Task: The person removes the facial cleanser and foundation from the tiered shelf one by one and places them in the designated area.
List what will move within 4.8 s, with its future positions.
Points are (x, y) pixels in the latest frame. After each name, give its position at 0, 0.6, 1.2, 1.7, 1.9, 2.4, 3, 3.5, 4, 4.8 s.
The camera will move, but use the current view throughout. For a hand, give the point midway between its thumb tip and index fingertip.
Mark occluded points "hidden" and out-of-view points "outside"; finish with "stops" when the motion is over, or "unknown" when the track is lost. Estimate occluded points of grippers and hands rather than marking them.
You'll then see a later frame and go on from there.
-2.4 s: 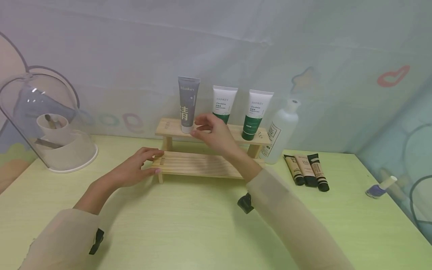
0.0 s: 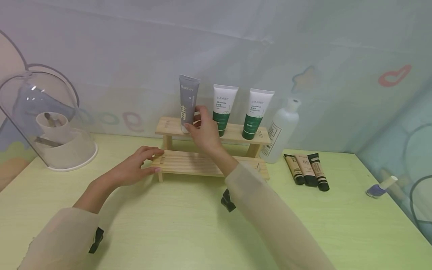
gray facial cleanser tube: (188, 103) (189, 106) (197, 111) (205, 118) (207, 121) (212, 127) (219, 136) (230, 146) (248, 151) (275, 168)
right hand: (189, 118) (190, 120) (196, 124) (203, 131) (205, 133) (211, 138) (218, 147) (228, 153) (245, 158) (269, 175)

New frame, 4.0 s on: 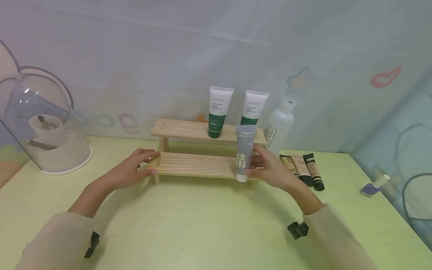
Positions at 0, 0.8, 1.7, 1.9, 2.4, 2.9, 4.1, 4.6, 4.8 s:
gray facial cleanser tube: (244, 152) (270, 168) (297, 203) (299, 207) (301, 210) (302, 210) (305, 214) stops
right hand: (241, 159) (265, 176) (294, 204) (296, 208) (298, 210) (301, 208) (310, 199) (303, 189) (298, 188)

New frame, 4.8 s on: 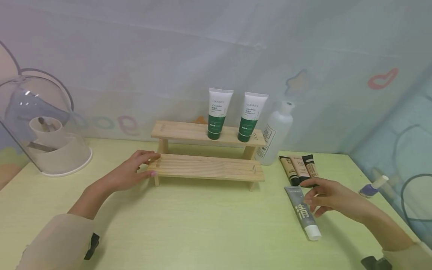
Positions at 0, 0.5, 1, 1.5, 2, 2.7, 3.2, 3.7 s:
right hand: (297, 189) (287, 184) (275, 179) (259, 174) (243, 166) (226, 142) (221, 131) (218, 127)

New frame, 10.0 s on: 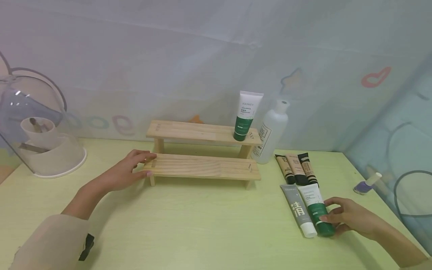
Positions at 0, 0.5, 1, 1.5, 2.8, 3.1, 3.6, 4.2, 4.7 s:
right hand: (312, 207) (310, 206) (312, 205) (314, 205) (298, 176) (288, 166) (269, 158) (257, 144) (250, 135)

